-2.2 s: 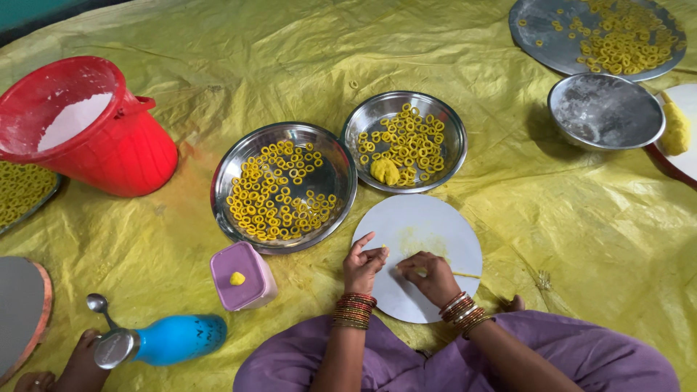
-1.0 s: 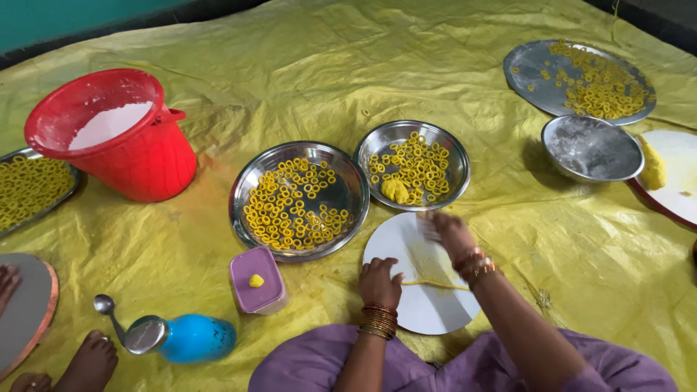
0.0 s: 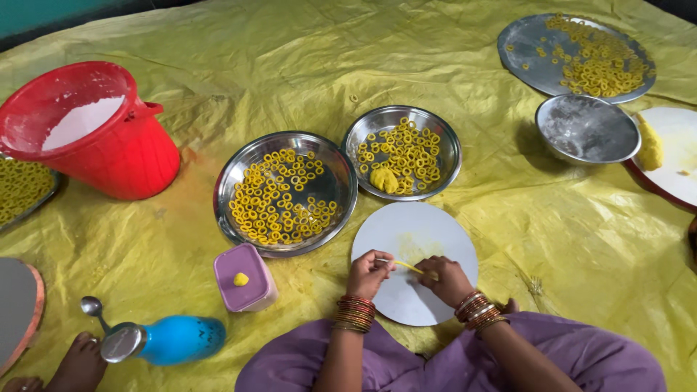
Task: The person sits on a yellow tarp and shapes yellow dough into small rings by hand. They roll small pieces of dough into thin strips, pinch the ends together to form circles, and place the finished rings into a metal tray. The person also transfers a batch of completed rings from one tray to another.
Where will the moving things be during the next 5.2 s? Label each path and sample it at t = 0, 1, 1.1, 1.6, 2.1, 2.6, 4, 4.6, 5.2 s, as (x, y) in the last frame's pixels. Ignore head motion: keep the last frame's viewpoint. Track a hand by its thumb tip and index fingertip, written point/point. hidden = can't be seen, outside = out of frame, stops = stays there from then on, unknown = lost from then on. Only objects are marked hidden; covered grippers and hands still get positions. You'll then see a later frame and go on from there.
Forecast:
thin yellow dough strip: (412, 267) (410, 257) (411, 258) (413, 264) hidden hidden (420, 272) (433, 273) (445, 274)
left hand: (393, 262)/(393, 259) (410, 259)/(404, 238) (410, 261)/(405, 239) (407, 268)/(416, 246) (397, 260)/(390, 239) (405, 263)/(396, 246) (401, 261)/(399, 255) (405, 273)/(411, 251) (422, 285)/(425, 272)
right hand: (419, 280)/(415, 266) (418, 268)/(411, 263) (418, 267)/(410, 265) (420, 271)/(412, 270) (418, 270)/(413, 266) (416, 270)/(418, 255) (424, 183)/(428, 171) (427, 276)/(427, 271) (446, 260)/(446, 267)

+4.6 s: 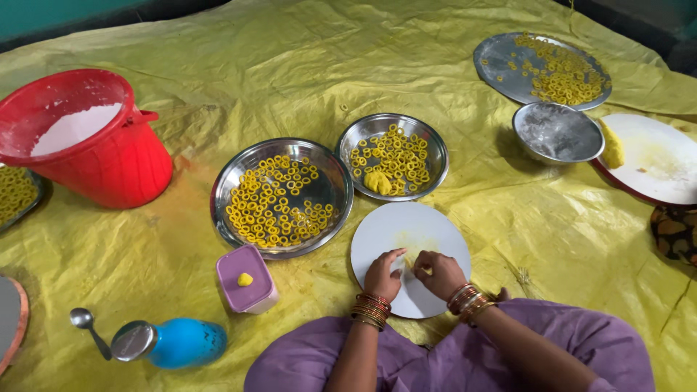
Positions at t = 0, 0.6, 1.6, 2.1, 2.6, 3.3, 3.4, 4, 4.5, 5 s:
left hand: (398, 271)/(404, 250) (416, 281)/(418, 269) (417, 282)/(417, 268) (402, 256)/(400, 245) (410, 259)/(406, 245) (408, 266)/(407, 247) (405, 262)/(399, 242) (402, 261)/(396, 243) (406, 261)/(405, 243) (404, 261)/(402, 250)
right hand: (419, 273)/(418, 268) (437, 256)/(437, 263) (431, 257)/(428, 265) (423, 273)/(418, 268) (423, 267)/(414, 267) (426, 266)/(419, 268) (429, 261)/(420, 263) (425, 269)/(427, 263) (427, 255)/(413, 259) (422, 264)/(415, 262)

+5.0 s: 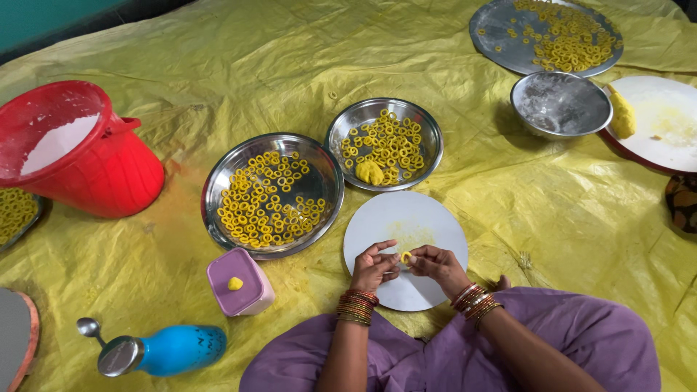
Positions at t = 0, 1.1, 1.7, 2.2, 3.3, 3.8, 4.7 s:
thin yellow dough strip: hidden (425, 272) (418, 264) (410, 261) hidden hidden hidden
left hand: (397, 257)/(395, 245) (421, 272)/(419, 266) (412, 269)/(417, 261) (404, 255)/(405, 248) (393, 254)/(391, 242) (403, 260)/(399, 242) (407, 260)/(405, 243)
right hand: (415, 258)/(408, 256) (425, 282)/(424, 270) (428, 264)/(419, 257) (419, 269)/(414, 266) (426, 263)/(421, 255) (428, 259)/(423, 249) (417, 263)/(406, 253)

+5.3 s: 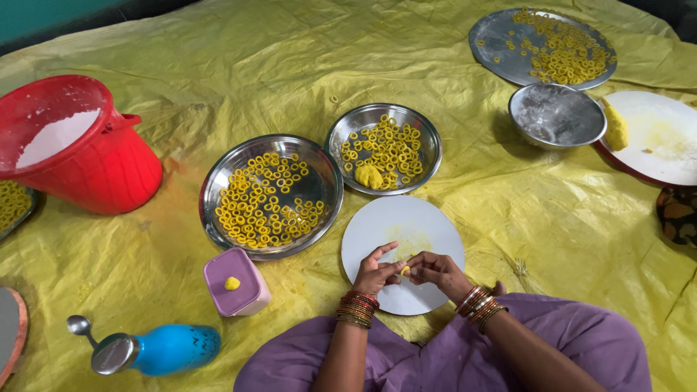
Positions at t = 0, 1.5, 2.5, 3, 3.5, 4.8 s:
lump of yellow dough: (368, 176) (368, 176) (362, 167) (412, 193) (431, 230) (424, 230)
left hand: (401, 264)/(397, 244) (388, 265)/(382, 251) (381, 272)/(378, 250) (382, 268)/(381, 252) (391, 270)/(382, 252) (304, 246)/(277, 266)
right hand: (414, 271)/(406, 267) (418, 183)/(413, 176) (365, 178)/(363, 163) (426, 191)/(421, 175) (420, 260)/(412, 243) (428, 254)/(422, 228)

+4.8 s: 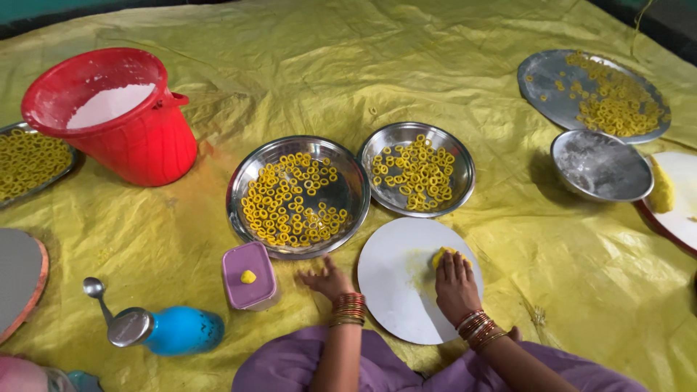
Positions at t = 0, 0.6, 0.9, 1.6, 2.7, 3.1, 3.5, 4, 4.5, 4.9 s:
large steel basin of dough rings: (298, 197) (308, 180) (341, 201) (447, 301) (492, 328) (491, 326) (495, 325) (493, 323) (497, 328) (501, 332)
left hand: (325, 253)/(295, 268) (312, 211)/(311, 211) (344, 262)/(338, 258) (403, 373)/(394, 345) (427, 381)/(418, 355) (424, 378)/(416, 355) (425, 381)/(427, 365) (425, 381)/(425, 360) (432, 378)/(434, 361) (429, 363)/(435, 361)
right hand: (447, 284)/(445, 257) (448, 260)/(449, 255) (447, 252)/(453, 244) (484, 302)/(509, 274) (477, 284)/(479, 277) (528, 286)/(534, 276) (441, 267)/(459, 239) (480, 329)/(477, 306) (477, 348)/(472, 320) (461, 265)/(462, 252)

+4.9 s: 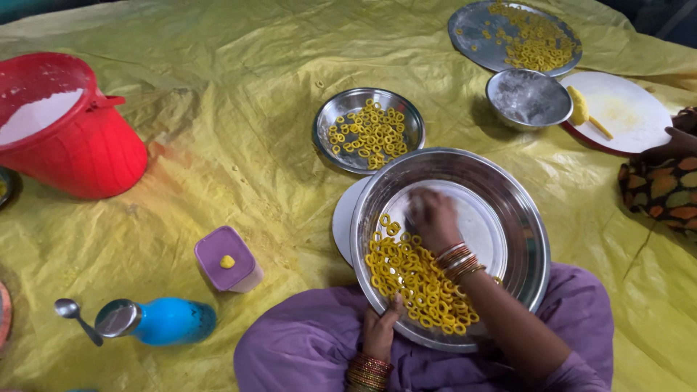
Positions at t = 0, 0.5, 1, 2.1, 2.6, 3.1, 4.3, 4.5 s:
large steel basin of dough rings: (450, 249) (449, 246) (447, 246) (439, 251) (430, 254) (397, 230) (390, 235) (386, 235)
left hand: (397, 297)/(403, 295) (390, 292)/(395, 285) (388, 292)/(391, 279) (378, 290)/(378, 279) (335, 296)/(346, 286) (296, 261)/(304, 248) (306, 262)/(313, 254) (305, 264)/(310, 253)
right hand: (413, 205)/(411, 194) (421, 258)/(417, 248) (451, 290)/(443, 274) (477, 272)/(474, 251) (517, 258)/(510, 252) (474, 266)/(469, 261) (388, 278)/(386, 270) (408, 256)/(408, 248)

